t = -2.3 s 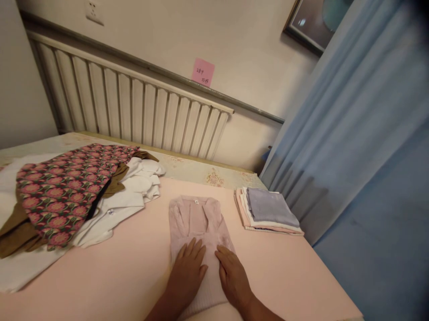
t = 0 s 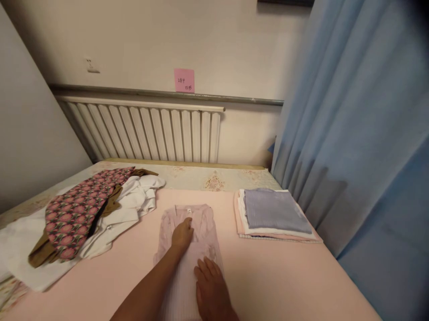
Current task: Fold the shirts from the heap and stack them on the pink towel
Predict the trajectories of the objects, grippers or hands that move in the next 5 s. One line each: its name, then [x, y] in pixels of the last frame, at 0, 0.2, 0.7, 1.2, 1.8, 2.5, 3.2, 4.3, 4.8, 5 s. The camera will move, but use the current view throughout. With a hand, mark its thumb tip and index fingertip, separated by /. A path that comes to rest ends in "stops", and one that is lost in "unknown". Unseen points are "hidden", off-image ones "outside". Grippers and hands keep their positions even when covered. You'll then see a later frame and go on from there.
left hand: [191, 228]/[192, 219] [191, 227]/[192, 218] [204, 228]/[202, 216] [191, 256]/[196, 241] unknown
right hand: [198, 284]/[193, 270] [200, 283]/[193, 270] [201, 282]/[193, 269] [202, 284]/[193, 271] [208, 280]/[202, 265] [211, 254]/[212, 250] [215, 254]/[214, 248] [201, 282]/[201, 263] outside/[178, 312] outside/[186, 313]

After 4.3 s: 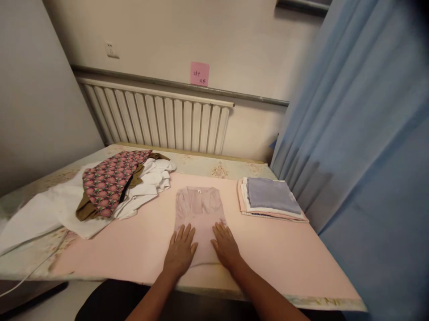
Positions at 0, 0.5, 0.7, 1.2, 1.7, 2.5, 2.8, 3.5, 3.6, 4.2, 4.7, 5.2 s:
light purple ribbed shirt: [200, 225] [200, 225] [200, 225] [200, 225] [200, 225] [201, 225] [202, 235] [201, 241] [201, 237] stops
right hand: [212, 240]/[212, 227] [199, 284]/[197, 255] [205, 286]/[203, 257] [207, 288]/[205, 258] [214, 279]/[211, 256] [228, 255]/[218, 249] [234, 271]/[225, 262] [225, 221]/[222, 223] [221, 212]/[218, 214] [220, 213]/[218, 205] [206, 231]/[204, 221] [206, 230]/[207, 219]

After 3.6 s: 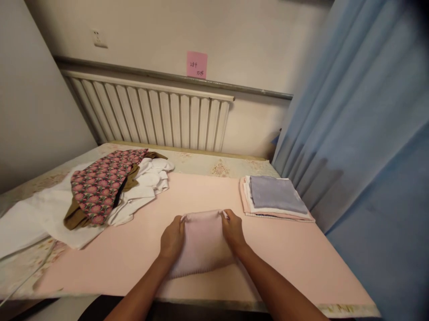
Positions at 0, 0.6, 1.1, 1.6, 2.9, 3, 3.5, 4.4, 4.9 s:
left hand: [183, 221]/[185, 223] [202, 229]/[202, 218] [203, 234]/[204, 222] [200, 234]/[199, 221] [210, 241]/[210, 228] [210, 242]/[210, 229] [206, 241]/[207, 228] [204, 242]/[205, 229] [197, 240]/[198, 230]
right hand: [224, 215]/[221, 218] [223, 216]/[221, 207] [208, 236]/[206, 225] [209, 235]/[209, 222] [217, 242]/[216, 229] [217, 242]/[216, 229] [224, 245]/[222, 233] [209, 244]/[205, 233] [211, 245]/[206, 234]

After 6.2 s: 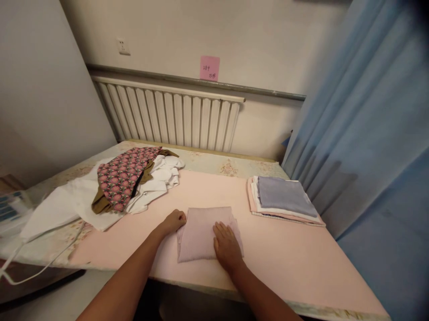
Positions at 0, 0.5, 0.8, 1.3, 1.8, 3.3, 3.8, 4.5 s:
left hand: [188, 219]/[187, 217] [187, 218]/[185, 215] [186, 217]/[183, 217] [183, 219]/[184, 221] [196, 218]/[198, 210] [210, 234]/[213, 223] stops

